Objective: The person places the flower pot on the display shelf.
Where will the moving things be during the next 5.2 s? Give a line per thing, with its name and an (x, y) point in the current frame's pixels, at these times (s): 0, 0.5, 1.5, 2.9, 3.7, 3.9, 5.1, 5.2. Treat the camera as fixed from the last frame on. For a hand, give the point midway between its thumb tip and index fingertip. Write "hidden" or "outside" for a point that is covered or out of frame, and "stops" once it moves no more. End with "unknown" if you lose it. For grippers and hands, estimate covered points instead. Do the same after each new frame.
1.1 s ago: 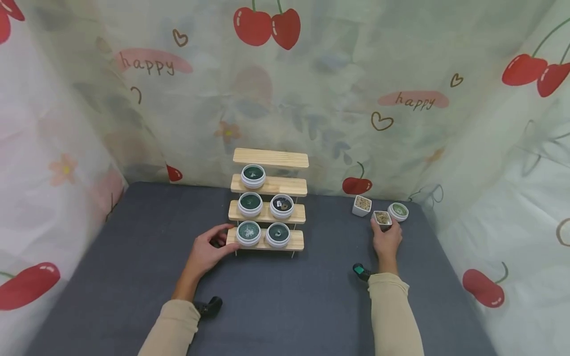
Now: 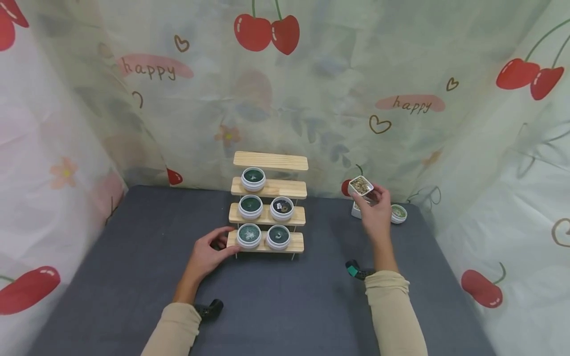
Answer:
square white pot with greenish-brown pebbles: (361, 188) (318, 176) (285, 180) stops
square white pot with tan pebbles: (356, 211) (356, 211) (356, 211) (356, 211) (360, 208) (360, 207) (294, 145) (286, 144)
right hand: (360, 188) (321, 177) (291, 180) (350, 200) (359, 205) (358, 203) (299, 147) (290, 146)

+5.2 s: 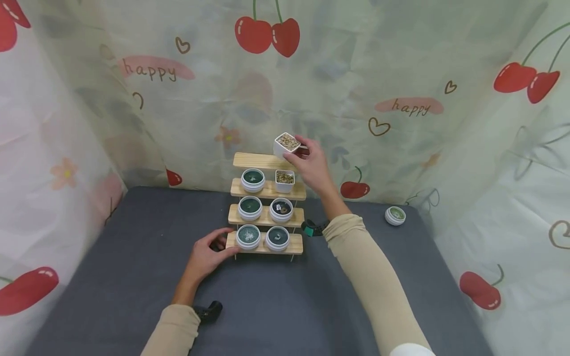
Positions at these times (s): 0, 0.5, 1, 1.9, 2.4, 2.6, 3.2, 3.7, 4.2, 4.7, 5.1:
square white pot with tan pebbles: (286, 145) (256, 150) stops
round white pot with light green top: (395, 216) (395, 216) (395, 216) (395, 216) (395, 216) (395, 216) (395, 216) (395, 216) (394, 217) (386, 208) (373, 190)
right hand: (290, 147) (263, 147) (261, 148) (334, 167) (373, 194) (382, 200) (387, 210) (390, 215) (392, 216) (382, 205) (369, 188)

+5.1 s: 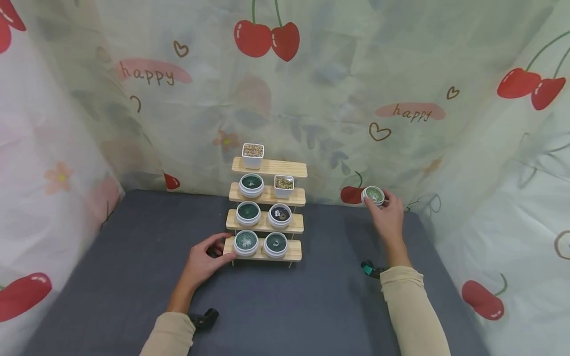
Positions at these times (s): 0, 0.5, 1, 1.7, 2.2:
round white pot with light green top: (373, 197) (345, 174) (312, 161) (291, 157) (288, 158)
right hand: (370, 193) (343, 173) (314, 161) (293, 155) (291, 155)

